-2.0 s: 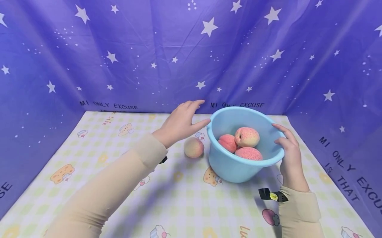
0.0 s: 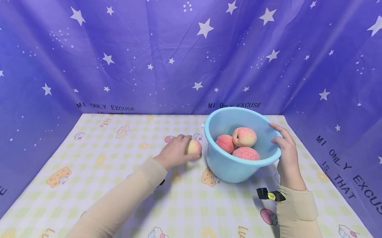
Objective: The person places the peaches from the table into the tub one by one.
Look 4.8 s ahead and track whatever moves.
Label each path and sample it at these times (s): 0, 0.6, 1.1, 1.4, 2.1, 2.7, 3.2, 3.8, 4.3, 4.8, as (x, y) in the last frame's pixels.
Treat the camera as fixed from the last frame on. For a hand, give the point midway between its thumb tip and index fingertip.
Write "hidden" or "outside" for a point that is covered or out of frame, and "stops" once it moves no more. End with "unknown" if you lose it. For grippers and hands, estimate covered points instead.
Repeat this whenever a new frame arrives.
pale yellow and pink peach: (192, 149) (193, 148) (193, 148) (193, 148) (192, 146) (188, 140) (187, 133) (187, 123) (192, 118) (204, 114)
left hand: (200, 146) (201, 147) (202, 148) (202, 148) (200, 146) (197, 140) (195, 133) (196, 123) (200, 116) (213, 112)

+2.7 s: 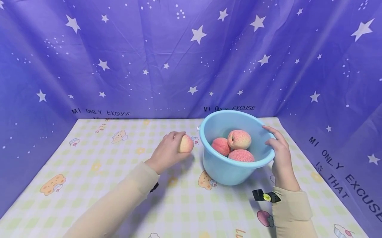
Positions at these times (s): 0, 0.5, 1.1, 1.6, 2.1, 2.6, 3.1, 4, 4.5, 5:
pale yellow and pink peach: (184, 143) (182, 137) (182, 127) (187, 122) (198, 118) (209, 117) (222, 118) (235, 121) (236, 123) hidden
left hand: (192, 143) (190, 136) (191, 127) (195, 120) (207, 115) (218, 115) (231, 116) (244, 120) (246, 122) (241, 123)

